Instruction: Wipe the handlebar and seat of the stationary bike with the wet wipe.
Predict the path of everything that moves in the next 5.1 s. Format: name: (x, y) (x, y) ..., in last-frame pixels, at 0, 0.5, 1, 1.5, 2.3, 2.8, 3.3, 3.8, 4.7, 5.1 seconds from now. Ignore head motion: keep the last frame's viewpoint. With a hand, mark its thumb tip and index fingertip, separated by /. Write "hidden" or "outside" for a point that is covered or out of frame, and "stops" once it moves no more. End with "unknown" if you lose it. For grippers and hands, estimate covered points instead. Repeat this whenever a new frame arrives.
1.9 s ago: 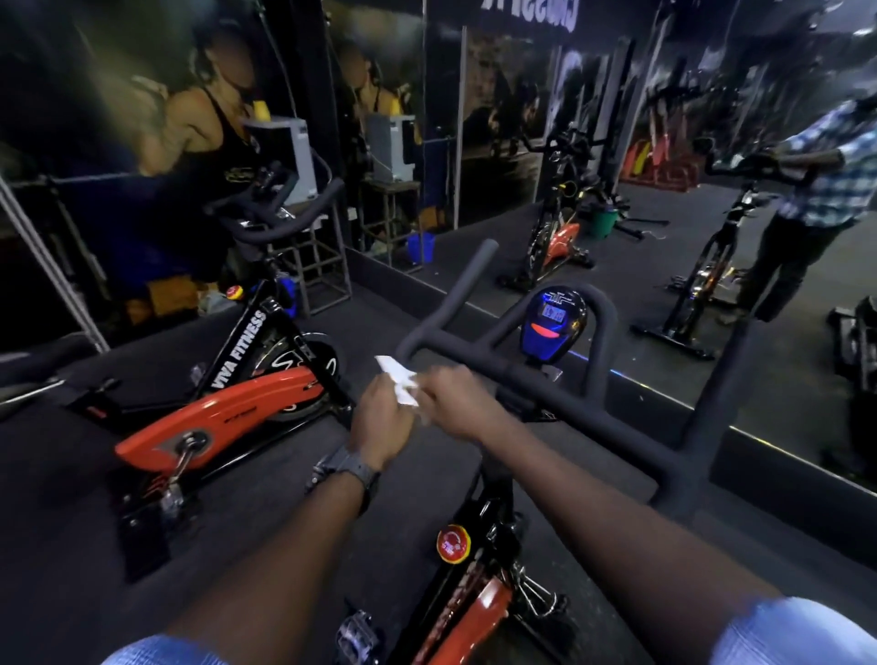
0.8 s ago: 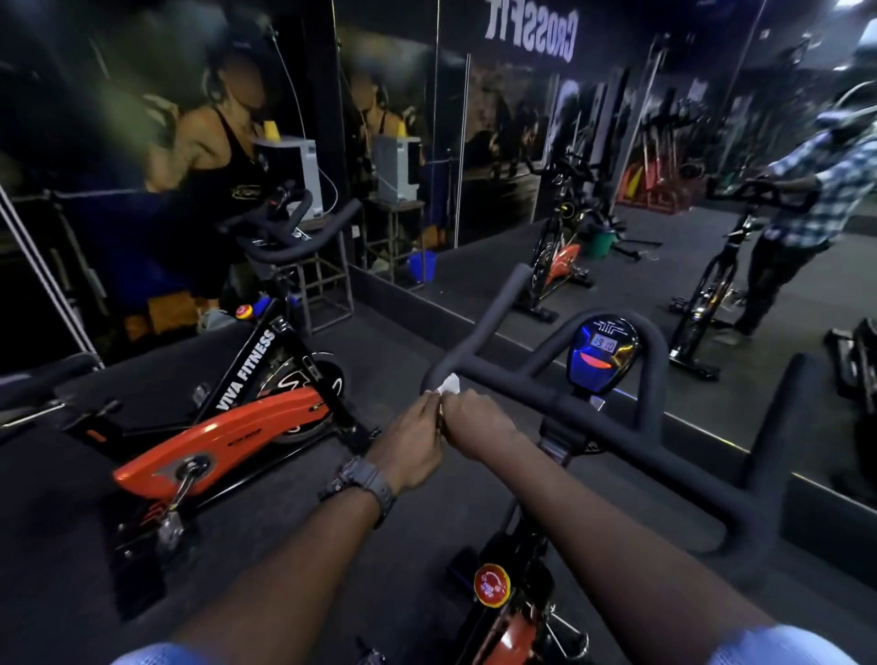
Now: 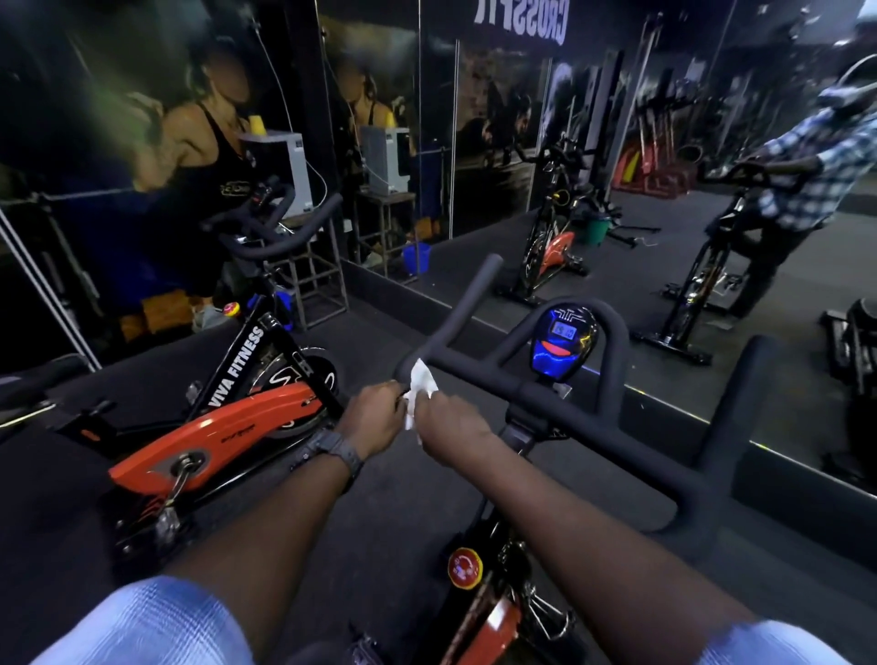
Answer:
white wet wipe: (419, 385) (413, 378) (402, 368) (405, 340) (421, 332) (431, 337) (459, 357) (450, 351) (506, 317) (457, 348)
left hand: (402, 401)/(402, 407) (407, 393)/(399, 401) (400, 376)/(385, 395) (401, 354)/(399, 358) (417, 339)/(437, 334) (418, 342)/(442, 333) (439, 358)/(464, 352) (434, 330)/(442, 336) (443, 319)/(447, 322) (442, 321)/(446, 333)
right hand: (431, 415)/(429, 397) (424, 413)/(420, 391) (407, 398)/(405, 369) (406, 350)/(415, 327) (401, 352)/(414, 352) (407, 348)/(428, 356) (462, 369)/(480, 347) (453, 360)/(458, 352) (517, 320)/(524, 322) (452, 360)/(462, 357)

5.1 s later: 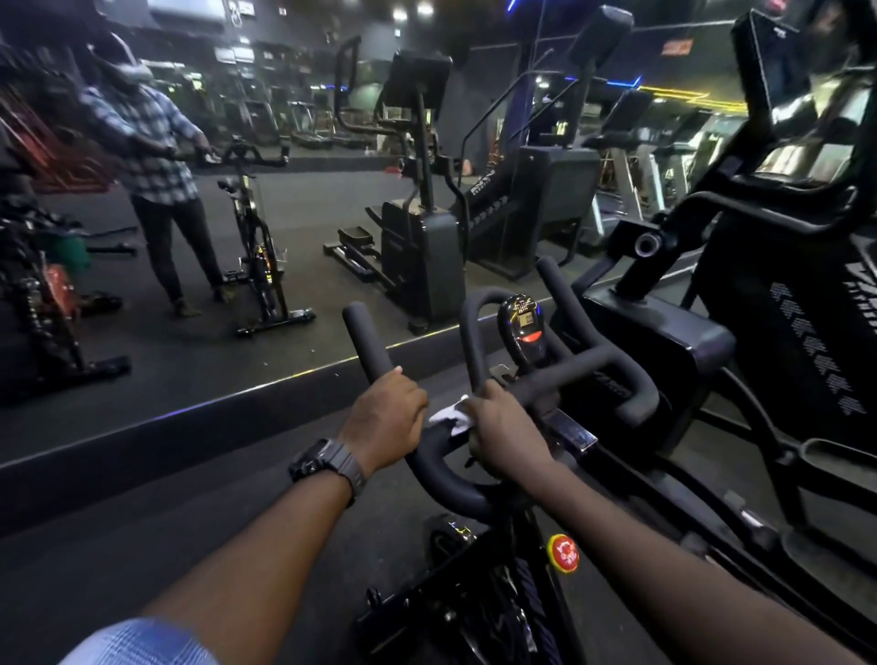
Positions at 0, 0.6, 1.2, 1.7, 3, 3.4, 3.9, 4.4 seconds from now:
white wet wipe: (452, 415) (389, 430) (356, 301) (369, 314) (562, 482) (556, 444) (555, 419) (559, 377)
left hand: (418, 407)/(418, 417) (363, 367)/(375, 348) (336, 337)/(333, 307) (356, 339)/(360, 311) (494, 463)/(478, 465) (551, 475)/(532, 468) (563, 455)/(543, 457) (503, 375)/(502, 353)
right hand: (475, 426)/(466, 416) (389, 437)/(378, 421) (346, 328)/(346, 321) (368, 322)/(374, 325) (576, 505)/(566, 488) (576, 453)/(566, 440) (565, 425)/(564, 414) (551, 381)/(560, 382)

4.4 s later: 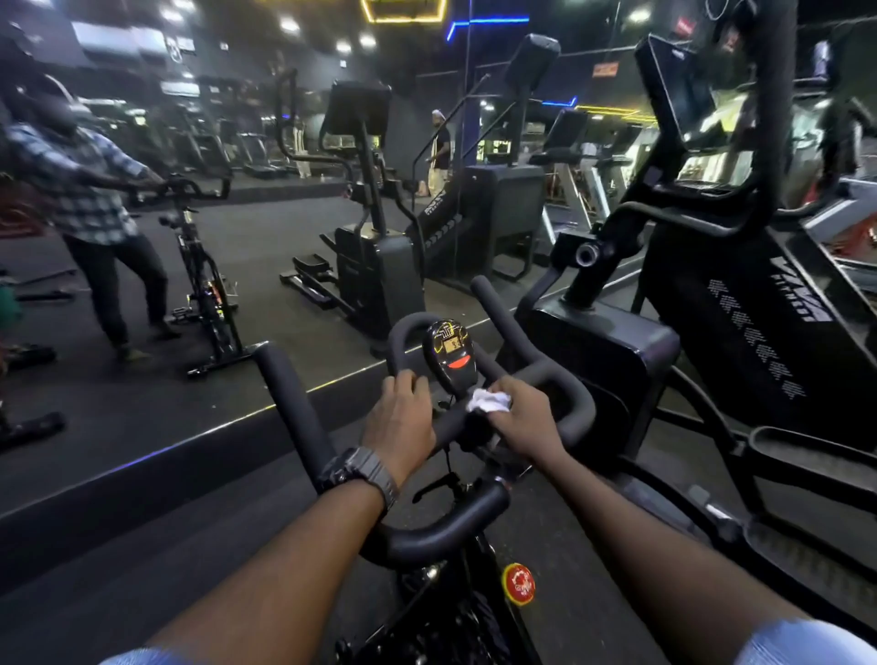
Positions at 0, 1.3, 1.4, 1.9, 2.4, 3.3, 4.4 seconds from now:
white wet wipe: (489, 402) (443, 362) (464, 396) (472, 402) (498, 432) outside outside
left hand: (428, 407)/(428, 384) (428, 372)/(423, 354) (433, 372)/(426, 333) (438, 387)/(421, 340) (501, 442)/(476, 404) outside outside
right hand: (481, 407)/(491, 407) (462, 375)/(444, 365) (477, 393)/(462, 386) (483, 400)/(473, 392) (499, 452)/(487, 440) outside outside

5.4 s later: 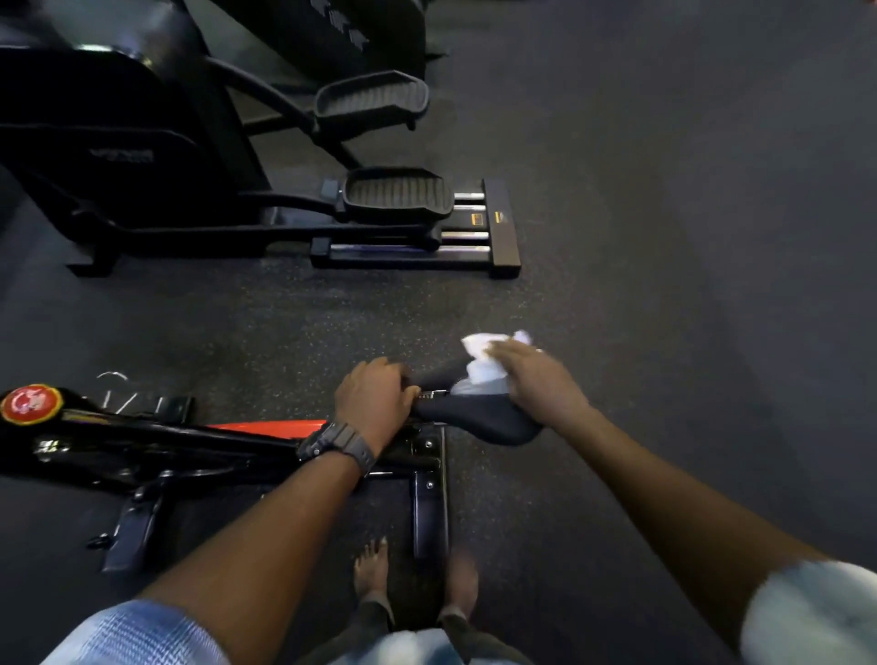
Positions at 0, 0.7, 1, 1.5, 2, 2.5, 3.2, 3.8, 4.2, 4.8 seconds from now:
white wet wipe: (488, 355) (379, 389) (405, 376) (423, 415) (473, 421) (514, 404) (523, 416) (441, 396) (461, 390) (457, 378)
left hand: (415, 381)/(402, 378) (377, 401)/(370, 393) (344, 394)/(352, 383) (385, 392)/(384, 380) (412, 391)/(407, 374) (434, 400)/(440, 385) (435, 401)/(434, 382) (405, 419)/(395, 381) (404, 411)/(402, 395) (477, 405)/(440, 382)
right hand: (512, 373)/(485, 346) (386, 385)/(389, 383) (426, 370)/(429, 377) (436, 423)/(418, 409) (482, 436)/(476, 428) (536, 437)/(518, 405) (506, 453)/(536, 412) (469, 420)/(450, 398) (474, 395)/(475, 386) (494, 398)/(460, 382)

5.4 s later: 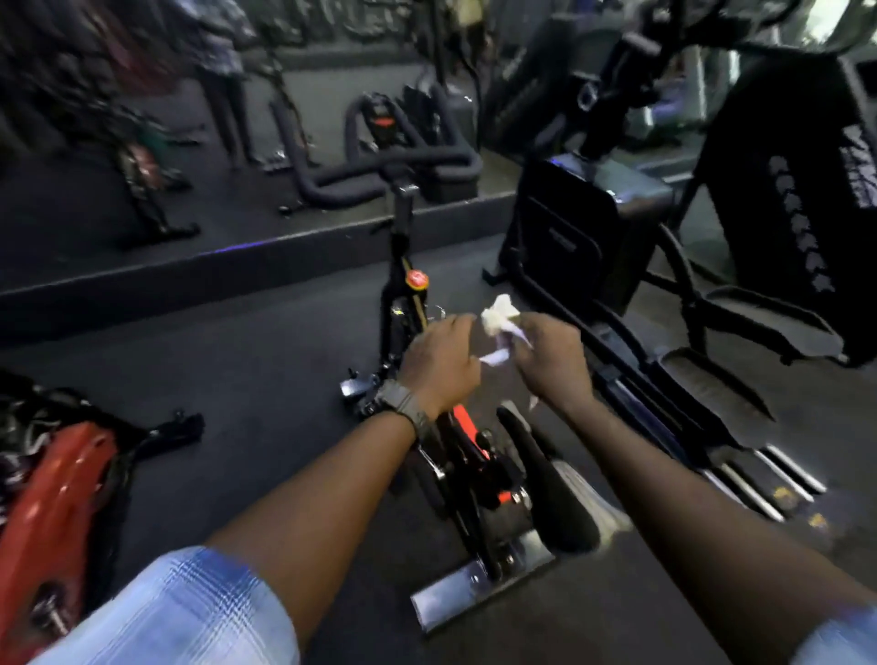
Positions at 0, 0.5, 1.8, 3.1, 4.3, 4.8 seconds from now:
white wet wipe: (502, 326) outside outside outside outside outside
left hand: (473, 357)/(475, 331) outside outside outside outside outside
right hand: (509, 338)/(508, 343) outside outside outside outside outside

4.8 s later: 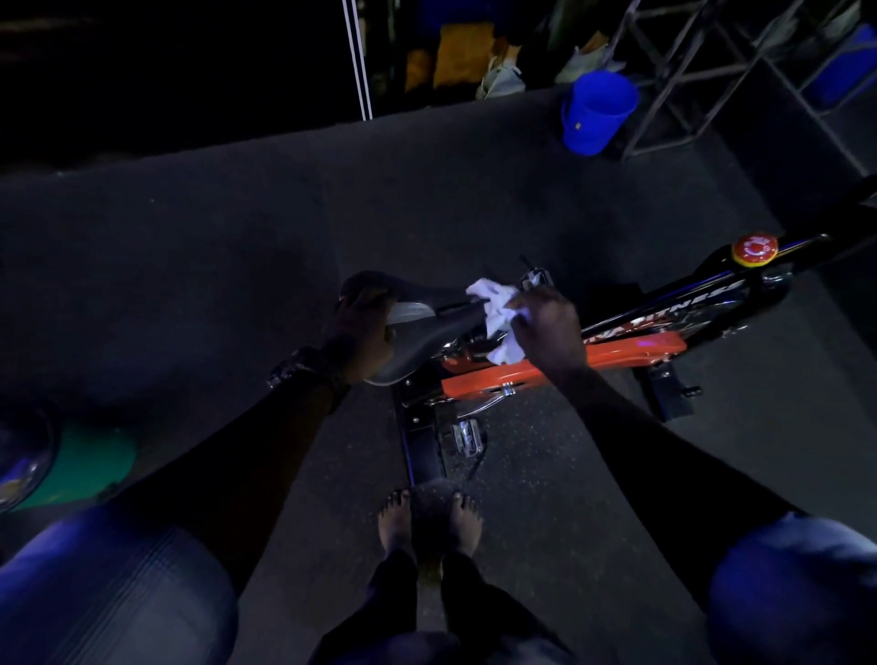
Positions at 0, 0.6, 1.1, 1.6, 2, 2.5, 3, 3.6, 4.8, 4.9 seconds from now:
white wet wipe: (500, 315) (474, 316) (406, 320) (396, 371) (380, 393) (420, 381) (423, 365) (484, 293) outside outside
left hand: (386, 337)/(388, 306) (394, 336)/(394, 306) (360, 327)/(390, 304) (348, 329)/(378, 305) (347, 335)/(377, 308) (367, 345)/(380, 305) (380, 362)/(379, 318) (402, 368)/(391, 321) outside outside
right hand: (521, 320)/(512, 307) (503, 307)/(499, 284) (406, 337)/(412, 324) (395, 374)/(388, 365) (390, 394)/(387, 383) (427, 366)/(422, 370) (416, 361)/(412, 367) (499, 327)/(481, 293) outside outside

